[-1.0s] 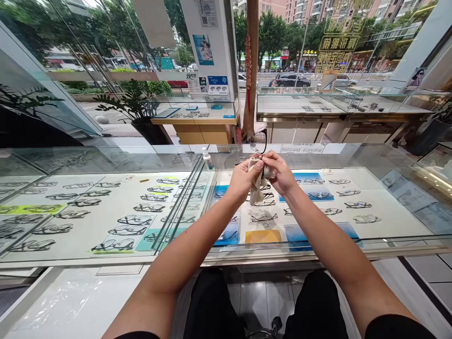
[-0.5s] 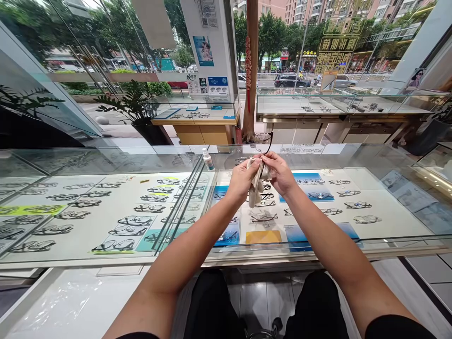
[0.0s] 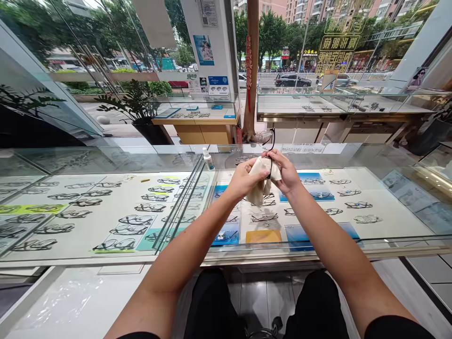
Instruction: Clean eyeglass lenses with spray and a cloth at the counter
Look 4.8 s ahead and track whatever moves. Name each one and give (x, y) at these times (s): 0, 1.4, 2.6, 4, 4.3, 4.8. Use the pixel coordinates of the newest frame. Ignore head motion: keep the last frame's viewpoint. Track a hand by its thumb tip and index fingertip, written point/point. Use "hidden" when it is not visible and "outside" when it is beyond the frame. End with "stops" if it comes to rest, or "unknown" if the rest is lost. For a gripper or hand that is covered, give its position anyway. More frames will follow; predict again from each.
beige cleaning cloth: (260, 179) (199, 187) (249, 178) (247, 172) stops
black-framed eyeglasses with tag: (270, 158) (274, 153) (268, 156) (254, 166) stops
left hand: (272, 170)/(269, 165) (222, 169)/(222, 169) (253, 158)/(251, 164) (247, 146)/(250, 154) (251, 150)/(248, 155) (258, 162)/(253, 155)
right hand: (268, 152)/(271, 156) (273, 148)/(277, 151) (267, 151)/(271, 153) (253, 167)/(250, 170) (252, 169)/(251, 173) (255, 167)/(256, 172)

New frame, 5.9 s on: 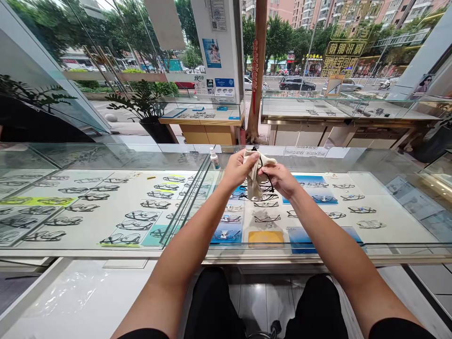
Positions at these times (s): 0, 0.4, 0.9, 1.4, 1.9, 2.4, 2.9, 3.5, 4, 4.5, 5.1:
beige cleaning cloth: (253, 173) (257, 170) (255, 172) (243, 159) (206, 185) (221, 165) stops
black-framed eyeglasses with tag: (261, 168) (263, 164) (262, 168) (270, 159) (275, 156) (265, 158) (267, 156) (269, 90) (270, 95) (263, 99) (265, 101)
left hand: (260, 153)/(257, 161) (261, 161)/(261, 155) (260, 152)/(257, 160) (231, 136)/(234, 146) (232, 164)/(230, 168) (264, 167)/(259, 138) (266, 160)/(251, 139) (263, 105)/(230, 75) (260, 109)/(235, 84) (254, 110)/(230, 88) (254, 114)/(234, 92)
right hand: (259, 169)/(260, 173) (264, 164)/(264, 169) (258, 168)/(258, 173) (271, 157)/(269, 161) (277, 153)/(276, 158) (272, 161)/(274, 167) (286, 154)/(279, 151) (281, 109)/(297, 76) (284, 112)/(298, 86) (283, 116)/(293, 91) (288, 115)/(296, 94)

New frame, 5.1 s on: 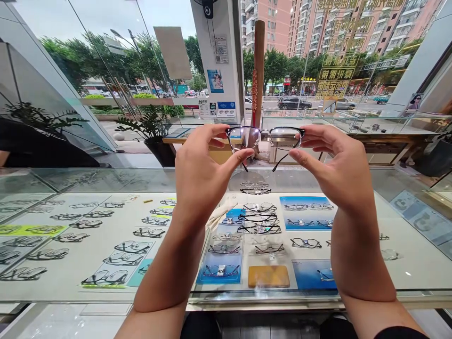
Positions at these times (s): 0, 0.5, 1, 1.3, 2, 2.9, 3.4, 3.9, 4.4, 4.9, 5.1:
left hand: (254, 150)/(233, 130) (247, 154)/(236, 136) (245, 153)/(233, 138) (245, 152)/(232, 137) (247, 151)/(230, 137) (247, 145)/(227, 134) (251, 148)/(228, 136) (246, 151)/(230, 138) (244, 151)/(229, 137) (245, 153)/(225, 132) (243, 151)/(224, 130)
right hand: (289, 151)/(296, 130) (289, 152)/(293, 130) (287, 154)/(290, 132) (286, 154)/(289, 132) (287, 154)/(288, 133) (287, 155)/(286, 135) (286, 154)/(287, 134) stops

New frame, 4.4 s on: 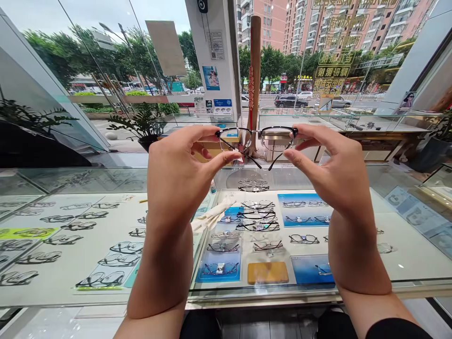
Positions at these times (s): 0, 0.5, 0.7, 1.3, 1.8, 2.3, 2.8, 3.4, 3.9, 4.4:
black-framed eyeglasses with tag: (256, 137) (256, 136) (255, 135) (257, 128) (260, 123) (255, 122) (262, 122) (265, 124) (275, 158) (272, 161)
left hand: (242, 147)/(226, 134) (243, 150)/(221, 129) (241, 148)/(221, 126) (247, 144)/(224, 111) (252, 136)/(223, 106) (257, 133)/(213, 94) (259, 136)/(212, 97) (258, 142)/(224, 96) (264, 166)/(256, 127) (263, 167)/(264, 131)
right hand: (284, 152)/(286, 130) (284, 152)/(286, 130) (284, 152)/(287, 129) (289, 148)/(291, 120) (291, 141)/(292, 110) (289, 141)/(290, 113) (314, 121)/(304, 116) (308, 124)/(299, 110) (284, 148)/(283, 150) (274, 165)/(275, 167)

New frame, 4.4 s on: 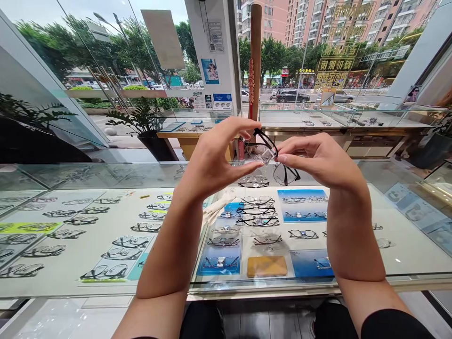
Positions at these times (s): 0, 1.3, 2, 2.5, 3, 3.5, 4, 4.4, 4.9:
black-framed eyeglasses with tag: (272, 156) (263, 161) (257, 191) (256, 191) (255, 190) (260, 171) (239, 120) (234, 115) (234, 117)
left hand: (263, 163)/(264, 125) (262, 161)/(258, 166) (253, 189)/(254, 189) (255, 187)/(254, 187) (257, 186)/(254, 184) (256, 171)/(253, 174) (243, 118)/(242, 132) (239, 117)/(239, 126) (241, 118)/(245, 122)
right hand: (274, 160)/(275, 162) (272, 152)/(272, 157) (273, 159)/(269, 166) (270, 167)/(268, 168) (277, 169)/(271, 169) (274, 161)/(273, 164) (258, 144)/(262, 168) (251, 137)/(250, 164) (254, 137)/(257, 164)

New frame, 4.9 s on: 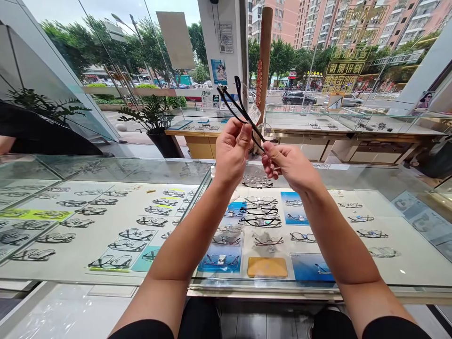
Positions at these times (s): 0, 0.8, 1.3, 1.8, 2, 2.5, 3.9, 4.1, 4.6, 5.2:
black-framed eyeglasses with tag: (244, 118) (268, 165) (263, 173) (259, 190) (259, 191) (259, 191) (258, 180) (261, 181) (262, 182) (259, 179)
left hand: (250, 118)/(254, 123) (276, 171)/(260, 171) (262, 172)/(257, 175) (256, 190)/(256, 189) (257, 190)/(256, 189) (256, 182)/(257, 183) (260, 180)/(256, 182) (262, 181)/(258, 183) (264, 182)/(260, 183) (259, 180)/(257, 181)
right hand: (263, 138)/(264, 165) (272, 160)/(273, 147) (278, 149)/(289, 146) (283, 153)/(291, 152) (281, 156)/(287, 155) (286, 159)/(292, 165) (267, 192)/(269, 191) (261, 191)/(264, 190) (262, 189)/(266, 192) (285, 175)/(284, 174)

